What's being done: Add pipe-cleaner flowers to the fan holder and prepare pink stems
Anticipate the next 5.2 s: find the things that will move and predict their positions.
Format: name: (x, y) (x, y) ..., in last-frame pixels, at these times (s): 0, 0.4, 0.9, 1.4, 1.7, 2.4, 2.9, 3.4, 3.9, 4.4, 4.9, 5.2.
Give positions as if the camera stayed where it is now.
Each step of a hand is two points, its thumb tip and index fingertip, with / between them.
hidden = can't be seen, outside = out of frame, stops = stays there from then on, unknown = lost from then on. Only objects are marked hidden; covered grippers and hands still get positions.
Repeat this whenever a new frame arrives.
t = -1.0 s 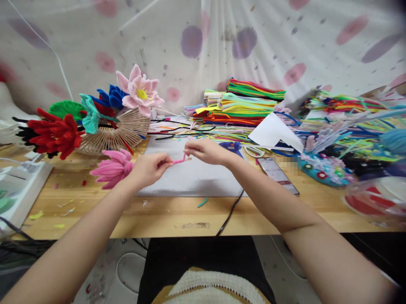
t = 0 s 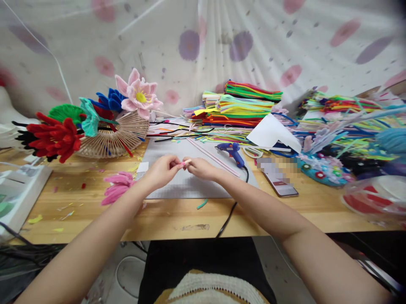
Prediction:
pink pipe-cleaner flower with pink stem: (124, 186) (122, 178) (119, 179) (112, 186) (117, 177) (119, 182) (118, 181) (118, 175) (115, 177) (112, 183) (119, 187) (117, 192)
left hand: (183, 166)/(180, 170) (180, 170)/(178, 172) (179, 169)/(176, 172) (173, 161)/(170, 163) (176, 167)/(174, 170) (176, 166)/(173, 169) (175, 166)/(172, 169) (175, 166)/(173, 168) (172, 166)/(171, 169) (171, 164)/(169, 168) (175, 165)/(174, 163) (177, 161)/(177, 163)
right hand: (185, 167)/(184, 172) (187, 161)/(186, 165) (187, 161)/(190, 166) (189, 169)/(189, 176) (184, 150)/(186, 156) (182, 159)/(186, 165) (184, 155)/(187, 161) (182, 151)/(186, 157) (180, 153)/(184, 159) (178, 155)/(183, 161) (178, 163)/(181, 170) (177, 163)/(180, 172)

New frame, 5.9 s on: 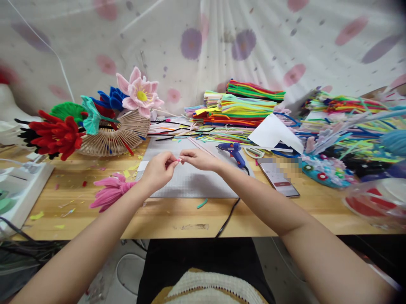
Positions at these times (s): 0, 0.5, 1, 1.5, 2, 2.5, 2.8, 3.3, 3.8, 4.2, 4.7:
pink pipe-cleaner flower with pink stem: (118, 190) (113, 185) (117, 190) (110, 194) (128, 209) (163, 204) (169, 200) (175, 196) (182, 188) (195, 195) (196, 199)
left hand: (177, 162)/(177, 165) (176, 162)/(178, 164) (177, 163)/(179, 164) (175, 164)/(176, 165) (183, 162)/(182, 162) (185, 143)/(186, 140) (188, 144)/(188, 139) (193, 138)/(192, 140) (192, 128)/(189, 134) (188, 136)/(189, 138) (187, 148)/(189, 148)
right hand: (179, 158)/(183, 164) (184, 159)/(184, 164) (181, 163)/(184, 168) (180, 162)/(181, 168) (181, 159)/(184, 166) (185, 142)/(187, 149) (189, 142)/(190, 148) (191, 142)/(193, 148) (182, 148)/(187, 146) (182, 152)/(185, 152) (185, 159)/(185, 161)

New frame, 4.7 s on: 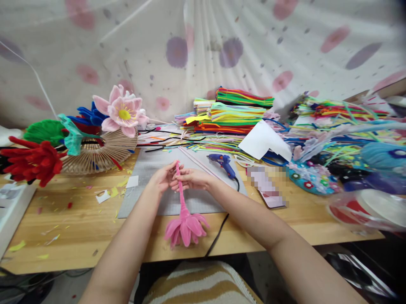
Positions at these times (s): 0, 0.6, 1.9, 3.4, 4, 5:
pink pipe-cleaner flower with pink stem: (185, 219) (173, 220) (174, 221) (165, 219) stops
blue hot glue gun: (223, 161) (223, 161) (189, 154) (193, 158) stops
left hand: (176, 162)/(178, 164) (174, 165)/(175, 165) (181, 167)/(179, 164) (169, 165)/(169, 161) stops
right hand: (173, 178)/(174, 179) (223, 174)/(231, 170) (177, 164)/(185, 158) (188, 162)/(193, 171) stops

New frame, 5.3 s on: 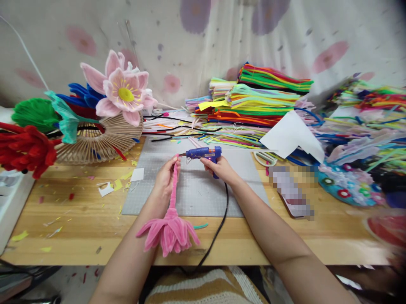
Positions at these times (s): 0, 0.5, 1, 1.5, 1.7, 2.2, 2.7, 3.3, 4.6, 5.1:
pink pipe-cleaner flower with pink stem: (171, 220) (173, 221) (171, 221) (171, 221) (170, 221) (173, 222) (171, 227) (168, 232) (160, 219) (130, 212)
blue hot glue gun: (206, 155) (206, 154) (206, 155) (217, 148) (232, 145) (237, 154) stops
left hand: (177, 158)/(177, 156) (179, 159)/(179, 157) (177, 158)/(177, 155) (175, 159)/(176, 156) (175, 159)/(176, 156) (178, 160)/(178, 157) (181, 162)/(183, 158) (183, 163)/(184, 158) (196, 155)/(180, 144) (185, 150)/(185, 140)
right hand: (200, 159)/(206, 168) (200, 158)/(206, 168) (200, 159)/(206, 168) (211, 151)/(211, 160) (224, 148)/(222, 155) (230, 160)/(236, 159) (203, 164)/(205, 160) (189, 158)/(190, 154) (192, 146)/(197, 143) (187, 144)/(197, 135)

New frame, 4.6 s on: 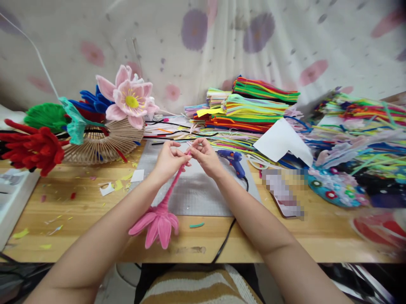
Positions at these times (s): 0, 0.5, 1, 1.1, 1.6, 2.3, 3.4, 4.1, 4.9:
pink pipe-cleaner flower with pink stem: (160, 215) (132, 208) (117, 182) (117, 182) (132, 212) (121, 193) (108, 174) (124, 206) (128, 212)
left hand: (194, 156)/(180, 146) (184, 152)/(184, 143) (185, 157)/(188, 157) (184, 158)/(187, 157) (184, 167)/(182, 158) (180, 164)/(176, 155) (173, 160)/(166, 163) (179, 165)/(175, 163) (178, 169)/(171, 174)
right hand: (190, 148)/(195, 146) (185, 146)/(195, 139) (185, 152)/(193, 145) (185, 154)/(193, 146) (188, 152)/(191, 153) (197, 161)/(197, 161) (181, 162)/(180, 162) (182, 157)/(183, 164) (182, 157)/(183, 160)

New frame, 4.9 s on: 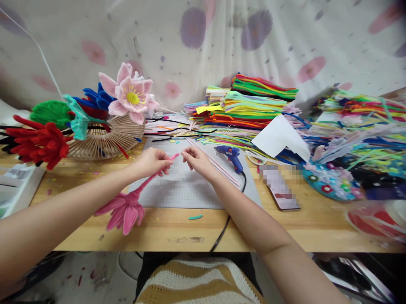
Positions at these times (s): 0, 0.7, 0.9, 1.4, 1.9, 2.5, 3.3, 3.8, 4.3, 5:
pink pipe-cleaner flower with pink stem: (130, 203) (136, 205) (134, 204) (134, 203) (135, 200) (135, 199) (136, 205) (132, 189) (142, 209) (142, 200)
left hand: (177, 163)/(171, 168) (179, 166)/(172, 168) (178, 165)/(172, 168) (176, 162)/(173, 166) (177, 160)/(172, 164) (177, 158)/(172, 163) (182, 164)/(176, 168) (184, 164)/(179, 172) (185, 166)/(189, 175) (184, 164)/(180, 173)
right hand: (181, 152)/(183, 155) (177, 155)/(181, 159) (180, 157)/(182, 158) (181, 156)/(181, 156) (179, 153)/(181, 154) (179, 153)/(181, 153) (192, 147)/(199, 158) (193, 155)/(197, 149) (187, 161)/(191, 150) (200, 154)/(198, 147)

